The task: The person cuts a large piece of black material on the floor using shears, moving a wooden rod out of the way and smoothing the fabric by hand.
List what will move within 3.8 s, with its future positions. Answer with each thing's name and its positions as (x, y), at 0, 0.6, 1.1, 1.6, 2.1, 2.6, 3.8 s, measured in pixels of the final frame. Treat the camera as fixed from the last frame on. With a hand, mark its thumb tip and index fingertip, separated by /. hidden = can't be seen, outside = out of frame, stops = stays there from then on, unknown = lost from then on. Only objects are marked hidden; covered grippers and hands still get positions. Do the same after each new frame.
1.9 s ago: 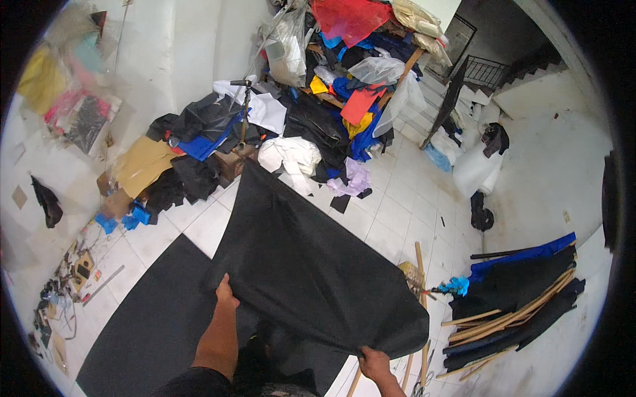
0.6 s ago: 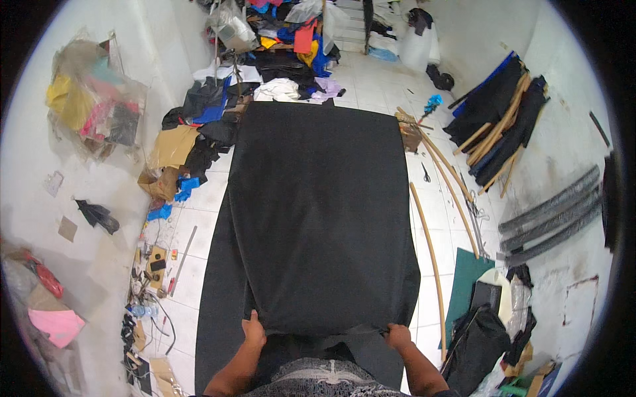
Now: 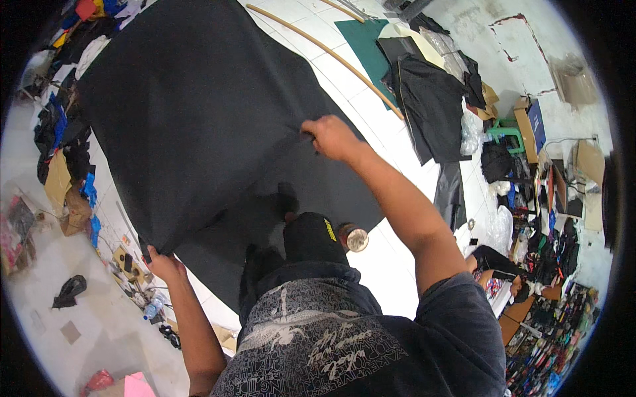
large black fabric sheet: (194, 114) (193, 185) (303, 254) (307, 224) (297, 193) (299, 195) (286, 187)
left hand: (148, 245)/(156, 241) (198, 304)/(199, 299) (298, 348)/(290, 341) (330, 331)/(323, 327) (304, 268)/(305, 266) (280, 277)/(277, 279) (293, 263)/(298, 261)
right hand: (317, 139)/(308, 131) (362, 193)/(353, 185) (428, 251)/(424, 247) (427, 256)/(422, 252) (377, 206)/(372, 201) (381, 193)/(380, 190) (355, 244)/(354, 238)

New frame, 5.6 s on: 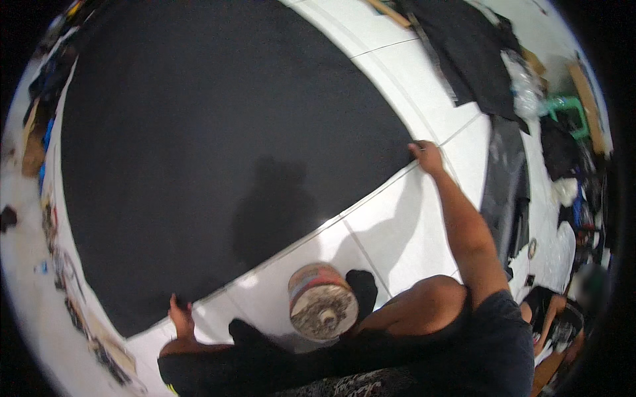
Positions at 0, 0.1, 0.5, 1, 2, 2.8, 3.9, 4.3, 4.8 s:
large black fabric sheet: (214, 124) (212, 136) (188, 176) (185, 182) (135, 195) (142, 35) stops
red tin can: (322, 303) (322, 303) (322, 303) (320, 299) (246, 242) stops
left hand: (187, 304)/(174, 294) (175, 302)/(173, 296) (168, 307)/(171, 308) (172, 305)/(175, 308) (147, 318)/(152, 323) (153, 292)/(140, 297) (121, 375)/(121, 347) (109, 14)/(100, 42) unknown
right hand: (410, 145)/(415, 146) (409, 145)/(416, 142) (416, 139)/(423, 128) (348, 316)/(344, 302) (263, 250)/(255, 218) (330, 264)/(331, 246) (501, 341)/(499, 325) (579, 121)/(576, 145) (511, 27)/(510, 42)

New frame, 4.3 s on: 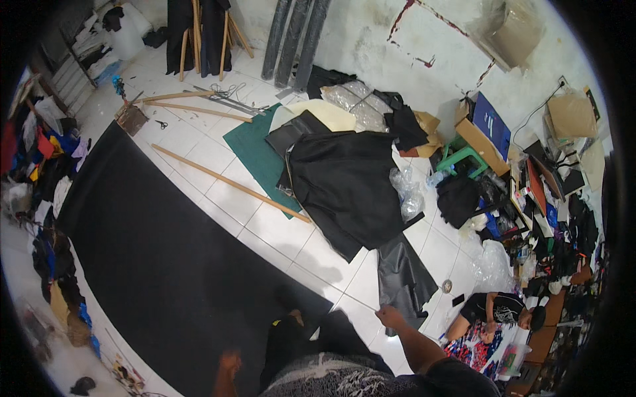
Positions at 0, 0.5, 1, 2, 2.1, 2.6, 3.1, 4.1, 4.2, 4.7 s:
large black fabric sheet: (169, 268) (169, 268) (169, 268) (169, 268) (169, 268) (169, 268) (169, 268) (169, 268) (134, 216) (121, 187)
left hand: (234, 353)/(237, 357) (197, 242)/(200, 246) (186, 223)/(188, 232) (181, 152)/(187, 155) (161, 135)/(165, 141) (152, 102)/(153, 107) (167, 62)/(172, 61) (146, 149)/(147, 157) (149, 150)/(148, 158) (154, 151)/(153, 157)
right hand: (374, 314)/(379, 315) (353, 257)/(355, 259) (298, 125)/(302, 131) (202, 72)/(204, 72) (176, 84)/(179, 86) (140, 90)/(140, 90) (146, 79)/(149, 79) (135, 150)/(136, 151) (132, 148)/(133, 150) (121, 171)/(123, 171)

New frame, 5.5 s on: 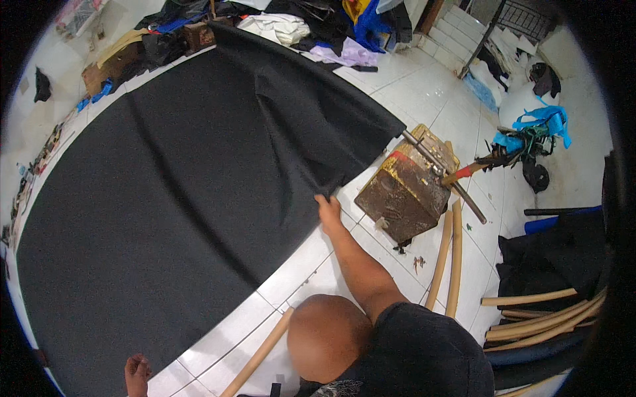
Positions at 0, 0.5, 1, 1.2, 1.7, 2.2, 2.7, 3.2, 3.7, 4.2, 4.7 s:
large black fabric sheet: (164, 194) (154, 221) (144, 243) (121, 250) (127, 264) (136, 262) (166, 242) (147, 232) (108, 267) stops
left hand: (143, 361)/(142, 359) (168, 370)/(148, 363) (145, 375)/(146, 382) (131, 389)/(136, 388) (146, 371)/(149, 375) (149, 376)/(148, 382) (150, 378)/(146, 390) (180, 361)/(166, 350) (182, 357)/(167, 348) (183, 355)/(169, 345) outside
right hand: (316, 197)/(319, 198) (291, 225)/(308, 217) (270, 167)/(273, 167) (244, 123)/(249, 123) (312, 191)/(311, 194) (307, 204)/(309, 209) (312, 210)/(324, 214) (314, 206)/(329, 202) (272, 240)/(271, 219) (247, 299)/(235, 295) (247, 296)/(237, 289)

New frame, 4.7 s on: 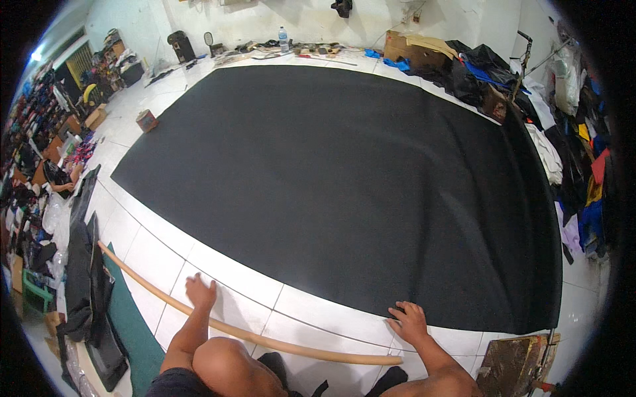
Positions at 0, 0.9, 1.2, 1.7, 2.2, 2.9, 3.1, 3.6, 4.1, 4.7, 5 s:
long tan rod: (224, 328) (251, 247) (265, 249) (309, 175) (318, 123) (280, 119) (277, 135) (437, 198) (420, 187) (436, 182) (348, 178)
left hand: (214, 283)/(198, 274) (246, 234)/(235, 239) (248, 235)/(238, 239) (258, 239)/(239, 227) (259, 241)/(240, 228) (259, 243)/(240, 229) (258, 243)/(239, 229) (255, 241)/(238, 228) (255, 265)/(236, 258) (264, 268)/(244, 251) (273, 274)/(256, 249)
right hand: (390, 322)/(392, 311) (390, 321)/(399, 311) (389, 321)/(397, 308) (407, 233)/(414, 228) (366, 175)/(373, 176) (300, 139)/(305, 137) (336, 185)/(338, 172) (458, 326)/(468, 313) (438, 327)/(450, 312) (450, 295)/(461, 281) (425, 291)/(428, 274)

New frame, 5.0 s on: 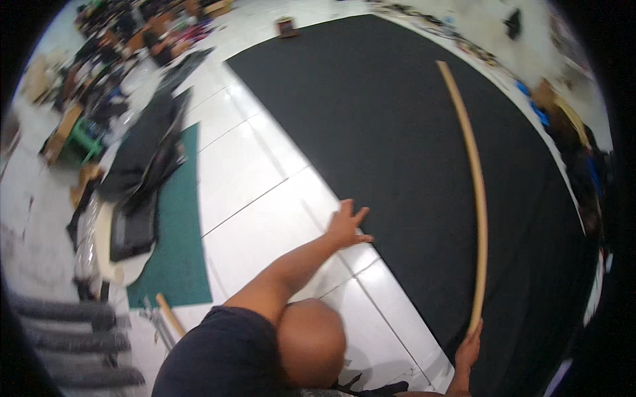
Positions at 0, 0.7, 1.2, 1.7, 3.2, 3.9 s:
long tan rod: (479, 194) (451, 179) (298, 216) (306, 239) (370, 275) (370, 275)
black-handled shears: hidden hidden hidden hidden (415, 389) (410, 366)
left hand: (371, 240)/(367, 208) (372, 231)/(359, 204) (334, 247)/(308, 235) (324, 227)/(302, 198) (434, 340)/(438, 336) (434, 340)/(438, 337)
right hand: (473, 330)/(483, 318) (453, 341)/(465, 331) (386, 352)/(388, 337) outside (403, 395)/(400, 393) (404, 369)/(393, 374)

